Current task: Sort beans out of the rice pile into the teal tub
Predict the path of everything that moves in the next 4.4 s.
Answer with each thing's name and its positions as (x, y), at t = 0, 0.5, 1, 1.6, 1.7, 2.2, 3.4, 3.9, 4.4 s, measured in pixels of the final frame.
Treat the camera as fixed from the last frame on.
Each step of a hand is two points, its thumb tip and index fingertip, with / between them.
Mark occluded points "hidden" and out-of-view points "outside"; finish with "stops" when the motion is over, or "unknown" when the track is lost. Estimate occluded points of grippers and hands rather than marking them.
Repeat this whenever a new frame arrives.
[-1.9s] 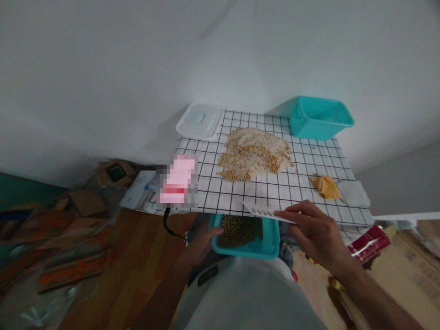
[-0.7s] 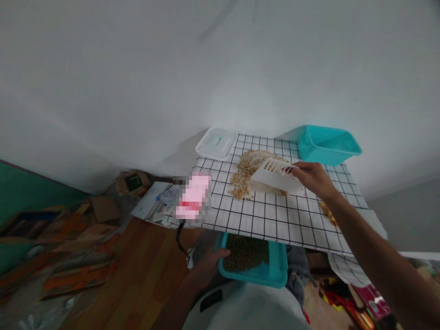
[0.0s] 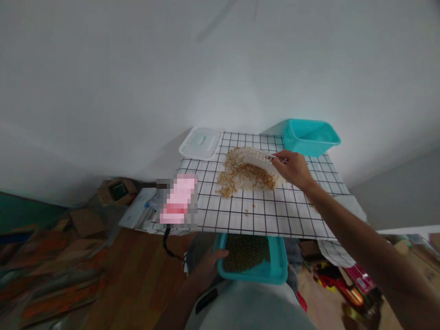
white slotted plastic scraper: (263, 162) (278, 182) (318, 216) (294, 230) (290, 227) (269, 240) (314, 204) (296, 223) (311, 221)
teal tub with green beans: (251, 258) (257, 256) (261, 256) (267, 256) (266, 257) (259, 258) (266, 257) (273, 257) (273, 258)
left hand: (228, 250)/(234, 242) (235, 257)/(239, 254) (237, 260)/(240, 255) (245, 259)/(245, 257) (244, 259)/(244, 258) (236, 254)/(239, 256) (242, 255)/(247, 253) (251, 262)/(251, 255) (250, 258)/(251, 256)
right hand: (274, 159)/(270, 158) (291, 185)/(280, 180) (336, 224)/(325, 216) (311, 245)/(298, 232) (305, 236)/(294, 224) (288, 248)/(274, 239) (333, 216)/(324, 205) (312, 238)/(302, 223) (328, 236)/(319, 221)

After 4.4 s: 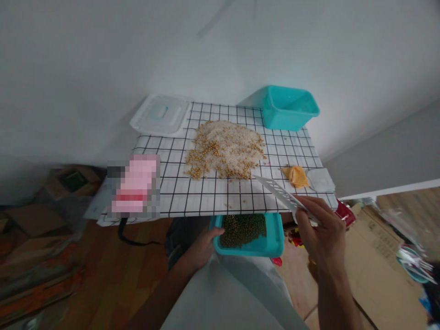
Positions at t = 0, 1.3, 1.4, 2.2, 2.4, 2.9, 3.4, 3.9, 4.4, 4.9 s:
white slotted plastic scraper: (283, 197) (245, 224) (254, 213) (243, 145) (245, 136) (246, 135) (251, 144) (234, 189) (248, 213) (246, 208)
teal tub with green beans: (247, 235) (235, 236) (236, 235) (232, 239) (234, 239) (234, 238) (235, 236) (236, 237) (234, 237) (239, 236)
left hand: (224, 239)/(225, 236) (213, 239)/(215, 236) (214, 241)/(216, 237) (208, 237)/(214, 236) (209, 236)/(217, 231) (208, 235)/(216, 230) (211, 236)/(217, 234) (215, 241)/(217, 241) (208, 244)/(212, 237) (216, 241)/(219, 236)
right hand: (298, 210)/(290, 197) (271, 233)/(256, 226) (274, 220)/(259, 214) (252, 133)/(247, 135) (255, 125)/(250, 127) (261, 129)/(255, 126) (271, 149)/(260, 142) (244, 190)/(230, 188) (272, 221)/(256, 214) (265, 219)/(250, 210)

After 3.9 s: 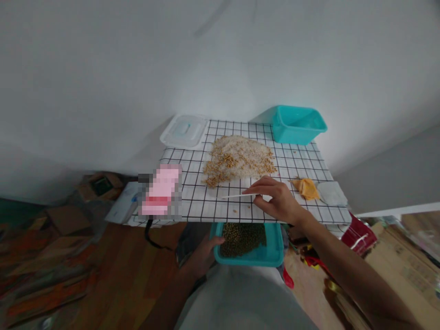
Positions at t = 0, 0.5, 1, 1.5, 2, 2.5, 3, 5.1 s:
white slotted plastic scraper: (247, 196) (260, 219) (258, 214) (316, 171) (303, 194) (318, 174) (310, 173) (302, 158)
left hand: (228, 246)/(230, 246) (221, 249)/(224, 243) (228, 247)/(230, 243) (230, 245)/(231, 242) (228, 241)/(233, 240) (230, 237)/(236, 239) (217, 246)/(221, 244) unknown
right hand: (257, 197)/(244, 195) (283, 228)/(268, 220) (276, 227)/(262, 216) (327, 182)/(322, 168) (310, 203)/(308, 199) (326, 172)/(325, 176) (318, 173)/(318, 176) (307, 156)/(310, 159)

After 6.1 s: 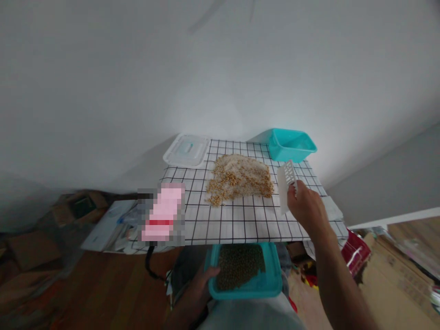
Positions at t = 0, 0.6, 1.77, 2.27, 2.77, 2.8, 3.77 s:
white slotted plastic scraper: (287, 185) (281, 211) (274, 210) (274, 209) (274, 209) (274, 209) (293, 199)
teal tub with green beans: (244, 270) (247, 270) (256, 267) (261, 267) (261, 267) (261, 267) hidden
left hand: (219, 270)/(226, 266) (220, 283)/(222, 270) (232, 280)/(231, 267) (239, 278)/(237, 267) (238, 264)/(242, 266) (238, 267)/(241, 266) unknown
right hand: (291, 187)/(291, 191) (295, 213)/(291, 213) (282, 218)/(293, 211) (281, 214)/(293, 212) (280, 210)/(293, 212) (280, 210)/(293, 213) (304, 198)/(312, 209)

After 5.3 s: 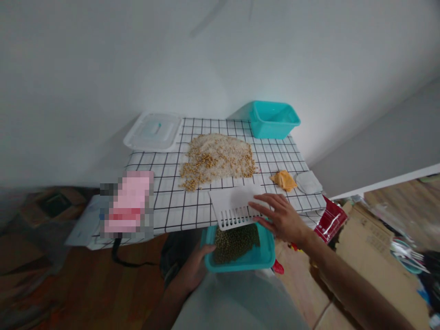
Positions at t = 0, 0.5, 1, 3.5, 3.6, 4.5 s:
white slotted plastic scraper: (239, 206) (237, 206) (237, 206) (274, 186) (273, 193) (277, 198)
teal tub with green beans: (239, 246) (237, 244) (238, 245) (258, 240) (258, 240) (218, 256)
crumpled orange cloth: (284, 180) (283, 179) (303, 154) (298, 162) stops
left hand: (216, 262)/(216, 250) (216, 257)/(217, 248) (216, 256)/(219, 247) (231, 239)/(235, 226) (233, 238)/(236, 224) (193, 278)/(194, 267)
right hand: (259, 217)/(252, 202) (286, 180)/(289, 177) (305, 155)/(306, 159) (291, 198)/(283, 192) (289, 205)/(281, 199) (279, 185)/(273, 173)

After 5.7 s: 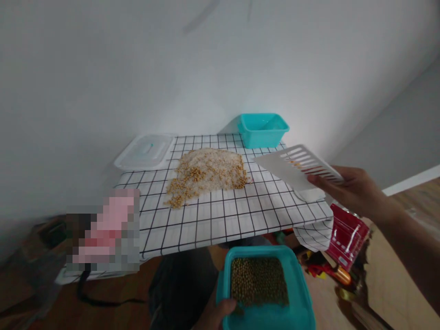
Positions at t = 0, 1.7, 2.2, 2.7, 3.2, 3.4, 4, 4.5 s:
white slotted plastic scraper: (297, 168) hidden (252, 216) (234, 230) (280, 181) (276, 189) (267, 212) (233, 239)
teal tub with green beans: (265, 291) (259, 269) (249, 273) (233, 273) (248, 269) (253, 265) (248, 266) (228, 275)
left hand: (232, 295)/(236, 268) (230, 273)/(236, 255) (220, 277)/(226, 252) (205, 275)/(213, 252) (219, 268)/(228, 249) (225, 264)/(232, 244) (220, 265)/(228, 245) (197, 276)/(210, 261)

